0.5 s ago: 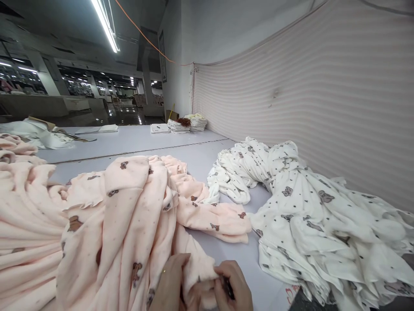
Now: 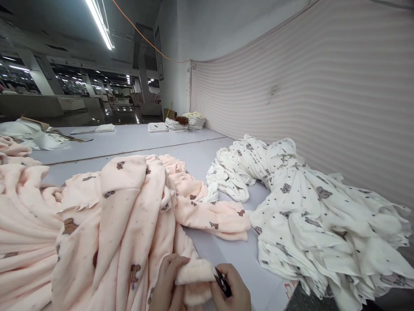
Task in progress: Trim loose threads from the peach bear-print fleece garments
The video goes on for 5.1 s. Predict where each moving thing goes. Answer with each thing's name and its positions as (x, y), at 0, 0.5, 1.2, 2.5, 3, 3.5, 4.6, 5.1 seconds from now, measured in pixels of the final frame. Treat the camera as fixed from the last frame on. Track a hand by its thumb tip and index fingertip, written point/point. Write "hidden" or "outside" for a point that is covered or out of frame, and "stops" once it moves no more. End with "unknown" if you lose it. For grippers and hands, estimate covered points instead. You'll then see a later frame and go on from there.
black thread snips: (223, 282) (218, 282) (215, 281) (239, 261) (240, 269) (233, 286) (231, 281) (245, 273)
peach bear-print fleece garment: (184, 263) (183, 266) (181, 265) (206, 246) (201, 258) (192, 256) (197, 263) (199, 256)
left hand: (184, 275)/(188, 259) (199, 283)/(205, 280) (193, 268)/(200, 271) (220, 271)/(217, 264) (201, 258)/(200, 255) (211, 284)/(214, 265) (205, 277)/(208, 275) (212, 293)/(209, 295)
right hand: (213, 277)/(213, 277) (216, 273)/(216, 277) (207, 281)/(203, 270) (231, 253)/(230, 249) (230, 259)/(229, 266) (221, 275)/(224, 266) (222, 281)/(217, 264) (236, 268)/(229, 257)

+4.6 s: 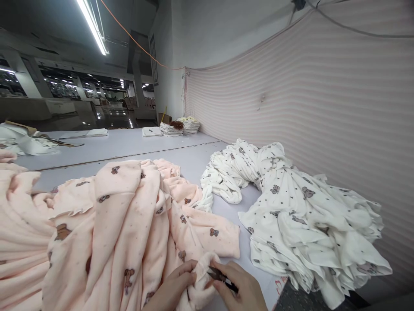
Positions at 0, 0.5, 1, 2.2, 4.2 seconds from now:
black thread snips: (223, 278) (237, 270) (242, 249) (220, 286) (154, 194)
peach bear-print fleece garment: (191, 263) (192, 257) (200, 246) (178, 265) (126, 212)
left hand: (198, 276)/(201, 275) (205, 291)/(202, 294) (221, 295)/(215, 263) (196, 288)/(213, 274) unknown
right hand: (214, 279)/(210, 263) (228, 266)/(222, 257) (234, 247)/(229, 252) (213, 286)/(208, 275) (150, 192)/(146, 190)

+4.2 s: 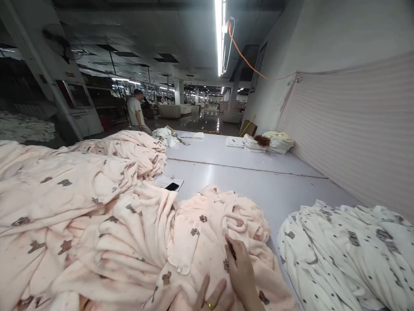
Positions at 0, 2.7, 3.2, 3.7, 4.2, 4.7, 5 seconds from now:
black thread snips: (231, 249) (245, 229) (263, 246) (262, 254) (240, 253) (226, 276) (244, 279)
peach bear-print fleece garment: (207, 251) (220, 255) (222, 262) (230, 260) (221, 260) stops
right hand: (228, 246)/(225, 236) (241, 226)/(239, 228) (255, 241)/(253, 236) (255, 245)/(253, 245) (241, 256)/(238, 251) (224, 276)/(222, 267) (240, 271)/(239, 265)

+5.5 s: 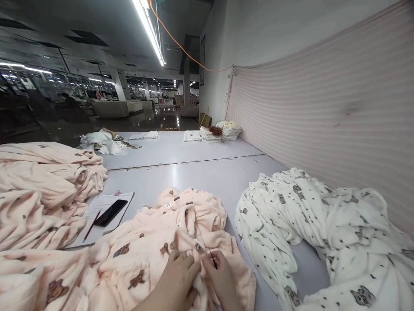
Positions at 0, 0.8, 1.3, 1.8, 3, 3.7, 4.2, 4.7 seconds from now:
black thread snips: (213, 261) (201, 262) (207, 264) (212, 275) (200, 256) (177, 282) (168, 279) (199, 239)
peach bear-print fleece garment: (178, 259) (169, 264) (168, 264) (170, 264) (167, 271) (162, 269) (162, 267) (173, 252)
left hand: (195, 288)/(199, 280) (181, 275)/(190, 267) (187, 271)/(189, 267) (179, 280)/(187, 276) (155, 295)/(161, 296) (150, 295)/(159, 273) (148, 300)/(158, 276) (186, 239)/(188, 235)
right hand: (206, 254)/(209, 258) (193, 257)/(193, 252) (199, 253)/(195, 259) (202, 270)/(199, 267) (188, 252)/(190, 244) (174, 288)/(168, 281) (173, 280)/(165, 279) (196, 235)/(196, 237)

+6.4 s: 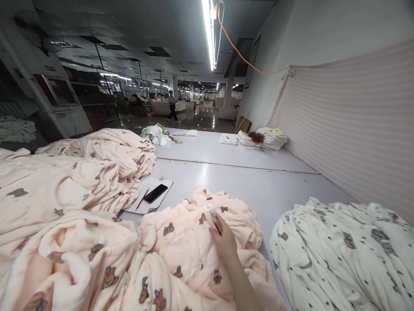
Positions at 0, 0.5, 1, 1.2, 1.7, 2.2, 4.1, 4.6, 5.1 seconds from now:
black thread snips: (216, 225) (215, 267) (217, 264) (229, 241) (239, 239) (250, 247) (184, 288) (206, 254) (205, 241)
peach bear-print fleece garment: (197, 255) (192, 258) (192, 248) (202, 248) (204, 247) (210, 248) (162, 299) (177, 272) (176, 255)
right hand: (215, 227)/(216, 217) (210, 266)/(209, 260) (213, 257)/(210, 256) (225, 238)/(225, 237) (233, 238)/(234, 239) (240, 242)/(240, 242) (182, 286)/(179, 289) (200, 247)/(202, 242) (202, 237)/(202, 237)

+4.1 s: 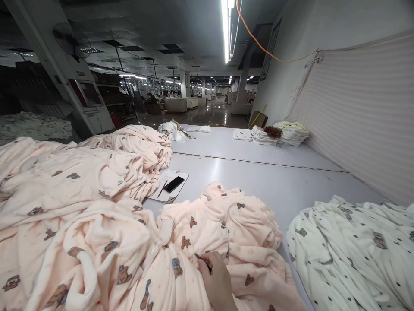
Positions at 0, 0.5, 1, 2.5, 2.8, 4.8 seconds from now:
black thread snips: (205, 262) (224, 237) (222, 226) (222, 221) (226, 234) (203, 235)
peach bear-print fleece garment: (188, 268) (199, 249) (197, 235) (202, 232) (208, 232) (176, 283)
right hand: (204, 260)/(201, 263) (219, 230)/(220, 226) (220, 222)/(220, 222) (220, 218)/(220, 216) (224, 231)/(222, 242) (196, 235)/(197, 231)

